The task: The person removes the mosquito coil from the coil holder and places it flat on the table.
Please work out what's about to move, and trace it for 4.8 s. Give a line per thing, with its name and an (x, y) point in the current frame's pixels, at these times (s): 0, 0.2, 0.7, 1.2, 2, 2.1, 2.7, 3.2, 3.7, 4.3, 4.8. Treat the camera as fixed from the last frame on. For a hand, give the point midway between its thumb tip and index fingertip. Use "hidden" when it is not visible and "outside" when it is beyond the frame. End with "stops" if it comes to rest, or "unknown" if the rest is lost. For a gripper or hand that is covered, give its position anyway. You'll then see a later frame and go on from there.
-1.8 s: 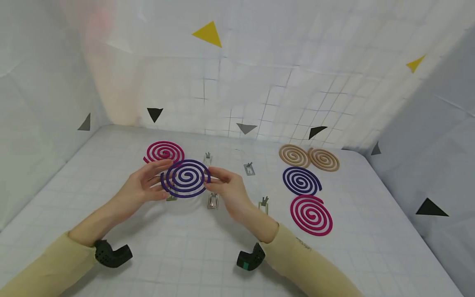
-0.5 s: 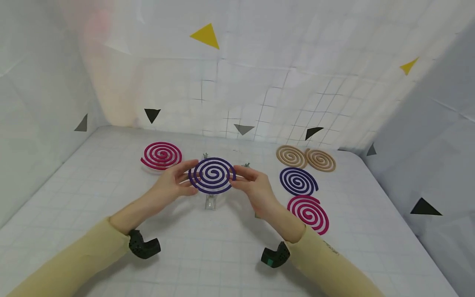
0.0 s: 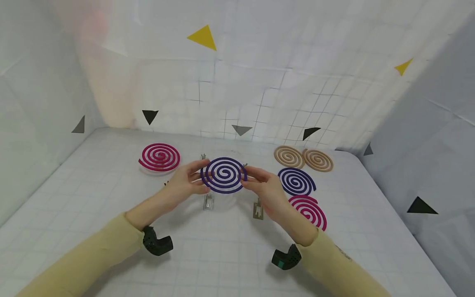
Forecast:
purple mosquito coil: (224, 174) (228, 174) (240, 174) (256, 171) (277, 170) (281, 171) (300, 173) (311, 175) (318, 178) (325, 181) (330, 181)
left hand: (214, 175) (218, 175) (230, 175) (248, 172) (271, 170) (276, 171) (292, 173) (301, 175) (309, 179) (314, 181) (321, 183)
right hand: (248, 174) (252, 174) (264, 175) (281, 172) (302, 170) (307, 171) (322, 172) (333, 173) (341, 177) (346, 181) (354, 182)

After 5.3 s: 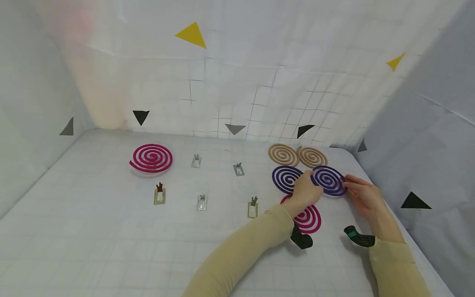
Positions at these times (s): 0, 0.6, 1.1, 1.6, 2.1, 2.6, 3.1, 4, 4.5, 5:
left hand: (321, 181) (319, 181) (321, 183) (321, 184) (319, 183) (301, 181) (268, 176) (209, 178) (186, 160) (151, 146)
right hand: (350, 179) (349, 179) (351, 180) (350, 178) (352, 178) (339, 167) (317, 164) (264, 166) (236, 162) (215, 155)

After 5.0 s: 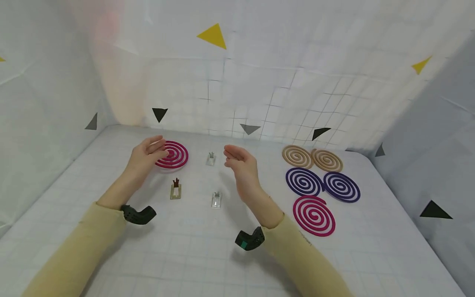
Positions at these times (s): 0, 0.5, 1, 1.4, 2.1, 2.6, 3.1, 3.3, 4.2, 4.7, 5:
pink mosquito coil: (170, 153) (170, 153) (170, 153) (169, 154) (169, 154) (170, 152) (170, 151) (171, 151) (179, 147) (190, 146) (193, 145)
left hand: (169, 143) (153, 141) (155, 146) (156, 149) (157, 150) (158, 150) (158, 149) (159, 149) (167, 148) (177, 149) (180, 149)
right hand: (231, 154) (212, 150) (198, 150) (193, 160) (188, 163) (189, 160) (189, 159) (190, 158) (198, 151) (209, 149) (213, 149)

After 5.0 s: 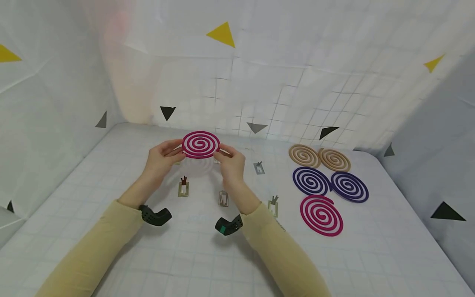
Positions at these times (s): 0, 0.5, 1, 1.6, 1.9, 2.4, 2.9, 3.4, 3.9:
pink mosquito coil: (200, 144) (203, 144) (209, 147) (220, 152) (227, 154) (239, 161) (255, 164) (273, 168) hidden
left hand: (187, 147) (191, 149) (195, 150) (209, 156) (215, 159) (228, 164) (245, 169) (263, 172) unknown
right hand: (220, 148) (224, 148) (229, 151) (242, 156) (247, 160) (261, 166) (279, 170) (297, 173) unknown

